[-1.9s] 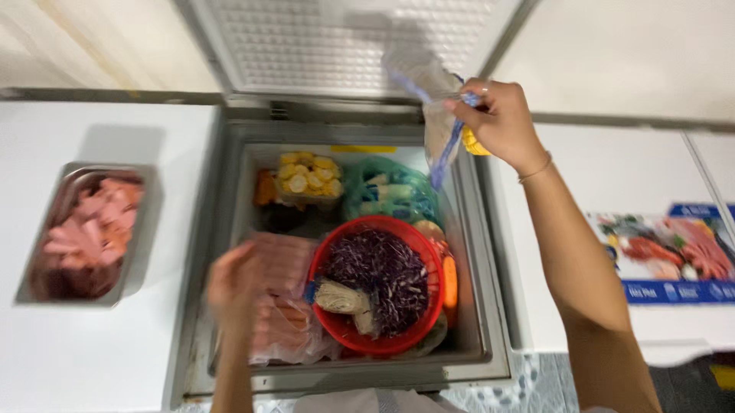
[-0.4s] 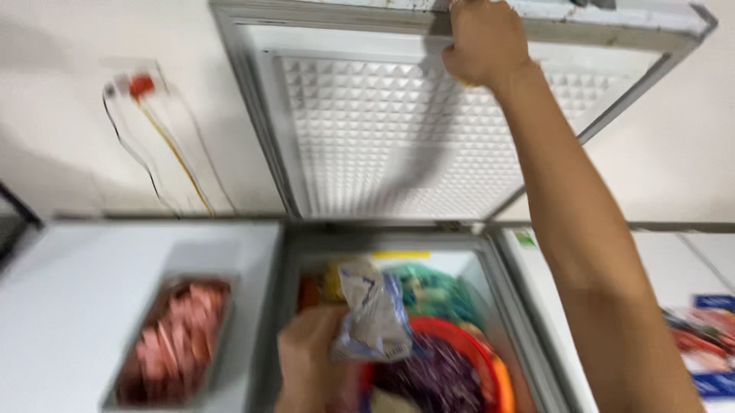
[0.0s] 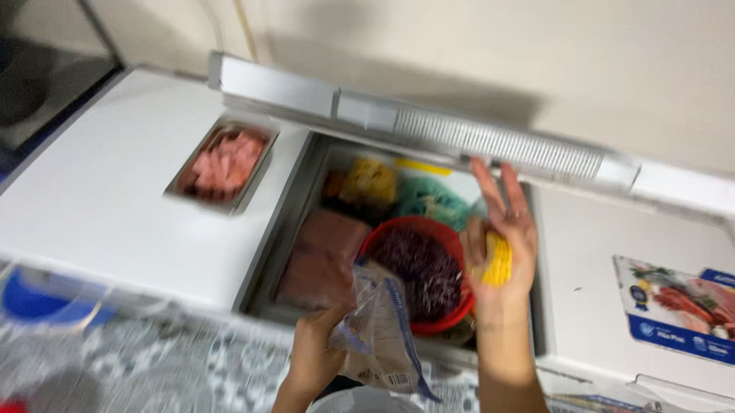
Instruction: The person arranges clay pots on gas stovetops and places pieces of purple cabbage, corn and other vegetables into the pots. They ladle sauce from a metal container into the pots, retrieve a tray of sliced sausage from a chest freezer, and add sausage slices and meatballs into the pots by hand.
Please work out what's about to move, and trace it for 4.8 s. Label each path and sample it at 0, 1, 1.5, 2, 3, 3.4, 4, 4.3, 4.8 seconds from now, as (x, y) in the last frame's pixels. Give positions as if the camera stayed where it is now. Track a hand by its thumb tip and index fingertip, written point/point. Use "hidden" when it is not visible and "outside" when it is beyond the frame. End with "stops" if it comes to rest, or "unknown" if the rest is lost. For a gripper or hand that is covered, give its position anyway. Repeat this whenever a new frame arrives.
white chest freezer lid: (442, 132) (382, 225) hidden hidden hidden hidden hidden hidden hidden
clear plastic bag of meatballs with blue trim: (381, 330) outside outside outside hidden hidden hidden hidden hidden
piece of yellow corn cob: (496, 259) (288, 233) (268, 193) outside outside hidden hidden hidden hidden
metal tray of sliced sausage: (223, 164) (223, 164) (210, 154) outside hidden hidden hidden hidden hidden
left hand: (340, 342)/(352, 306) outside outside outside outside unknown
right hand: (494, 216)/(506, 166) (274, 206)/(273, 214) (240, 175)/(246, 181) outside outside unknown

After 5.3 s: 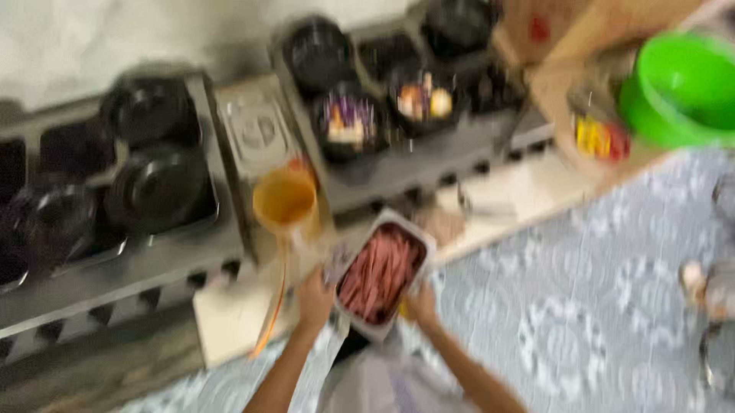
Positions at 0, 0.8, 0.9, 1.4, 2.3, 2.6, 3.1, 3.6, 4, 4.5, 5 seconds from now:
clear plastic bag of meatballs with blue trim: (334, 264) (303, 217) (308, 229) stops
piece of yellow corn cob: (405, 309) (347, 133) (335, 123) stops
metal tray of sliced sausage: (380, 273) (366, 236) stops
bunch of pink sausage slices: hidden hidden hidden hidden hidden (360, 232) (342, 164) (334, 113) (325, 115) stops
left hand: (338, 272)/(330, 258) (330, 250)/(323, 244) (332, 252)/(326, 246) (368, 240)/(353, 225) (365, 243)/(355, 243) (358, 233)/(359, 243) (336, 172)/(334, 173) (326, 111)/(327, 121) (321, 213)/(331, 211) (348, 257)/(335, 249) (357, 261)/(348, 254)
right hand: (394, 279)/(412, 262) (349, 132)/(347, 127) (355, 134)/(351, 117) (411, 254)/(402, 251) (393, 244)/(388, 240) (365, 250)/(359, 240) (374, 262)/(363, 255) (378, 267)/(370, 258) (372, 279)/(367, 264) (373, 240)/(374, 238) (377, 249)/(366, 238)

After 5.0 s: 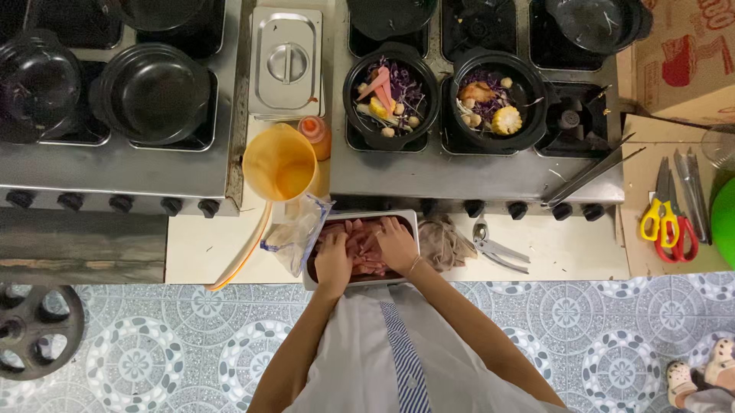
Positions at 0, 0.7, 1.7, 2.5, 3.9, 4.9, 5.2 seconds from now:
bunch of pink sausage slices: hidden (341, 240) (390, 92) (390, 107) stops
left hand: (354, 244)/(348, 233) (347, 253)/(343, 249) (397, 103)/(392, 72) (357, 257)/(357, 246) (353, 230)/(359, 222) (340, 252)/(331, 243) (337, 254)/(335, 240)
right hand: (379, 241)/(373, 224) (385, 237)/(383, 222) (420, 213)/(410, 207) (382, 252)/(382, 247) (386, 257)/(391, 255) (360, 255)/(360, 246) (359, 264)/(360, 253)

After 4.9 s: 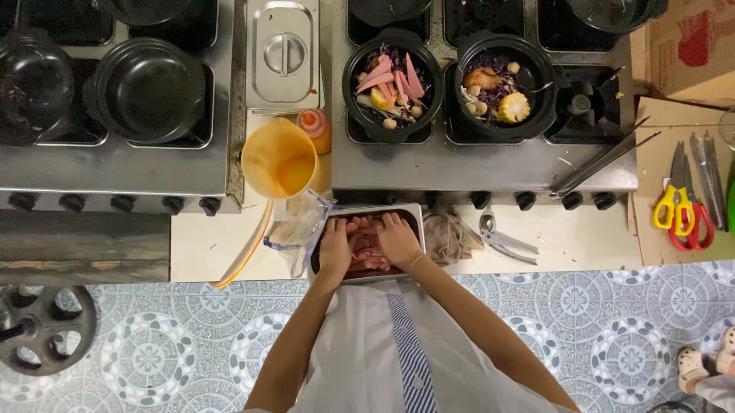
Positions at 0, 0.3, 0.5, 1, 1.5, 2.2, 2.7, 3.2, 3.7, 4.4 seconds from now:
bunch of pink sausage slices: hidden hidden hidden hidden (352, 220) (322, 207) (452, 191) (486, 132) (479, 91) (479, 91)
left hand: (358, 231)/(348, 222) (355, 234)/(352, 219) (353, 236)/(349, 225) (349, 236)/(345, 220) (361, 225)/(361, 220) (337, 219)/(346, 206) (464, 206)/(461, 188) (495, 141)/(491, 131) (475, 84)/(471, 82) (364, 229)/(356, 220)
right hand: (378, 234)/(378, 225) (377, 243)/(377, 232) (380, 241)/(378, 225) (383, 241)/(382, 227) (386, 239)/(376, 221) (399, 239)/(392, 225) (486, 215)/(485, 201) (531, 133)/(514, 134) (536, 128)/(531, 110) (451, 218)/(443, 212)

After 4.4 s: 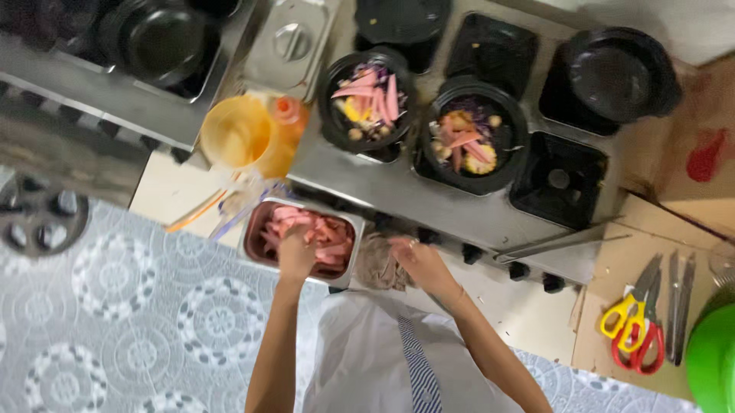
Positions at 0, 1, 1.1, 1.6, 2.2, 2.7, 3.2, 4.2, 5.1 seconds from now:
clear plastic bag of meatballs with blue trim: (247, 206) (247, 206) (247, 206) (247, 206) (247, 206) (247, 206) (247, 206) (249, 220) (235, 219)
bunch of pink sausage slices: hidden hidden (281, 218) (367, 201) (470, 148) (474, 125) stops
single orange-pink sausage slice: hidden hidden hidden (365, 195) (471, 137) (346, 182) hidden hidden hidden
left hand: (316, 233)/(313, 222) (298, 212)/(296, 205) (293, 215)/(289, 206) (350, 195)/(345, 182) (452, 134)/(457, 121) (326, 187)/(327, 178) (266, 227)/(260, 215) (241, 215)/(237, 216) (202, 213)/(198, 220)
right hand: (397, 253)/(394, 245) (381, 275)/(374, 266) (388, 272)/(378, 260) (388, 214)/(396, 171) (480, 148)/(499, 123) (491, 180)/(502, 156) (332, 250)/(314, 242) (275, 218)/(284, 201) (278, 218)/(282, 210)

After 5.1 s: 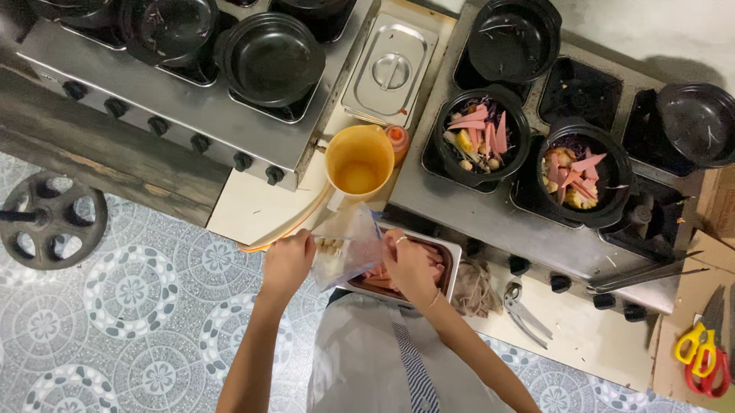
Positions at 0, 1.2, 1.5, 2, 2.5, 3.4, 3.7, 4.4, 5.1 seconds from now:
clear plastic bag of meatballs with blue trim: (345, 245) (327, 285) (409, 255) (487, 268) (453, 260) (461, 261) (464, 263) (472, 268) (473, 277)
handful of small meatballs: hidden hidden hidden (470, 267) (506, 171) (506, 161) (526, 161) (591, 178) (566, 176)
left hand: (310, 238)/(304, 245) (379, 270)/(372, 271) (409, 271)/(402, 272) (451, 225)/(445, 227) (426, 220)/(420, 226) (432, 233)/(426, 239) (433, 236)/(429, 243) (449, 248)/(442, 255) (440, 238)/(439, 245)
right hand: (386, 246)/(389, 238) (339, 278)/(337, 276) (402, 276)/(395, 279) (461, 241)/(453, 245) (504, 145)/(490, 134) (490, 136)/(484, 144) (510, 127)/(502, 131) (611, 154)/(605, 148) (545, 239)/(524, 198)

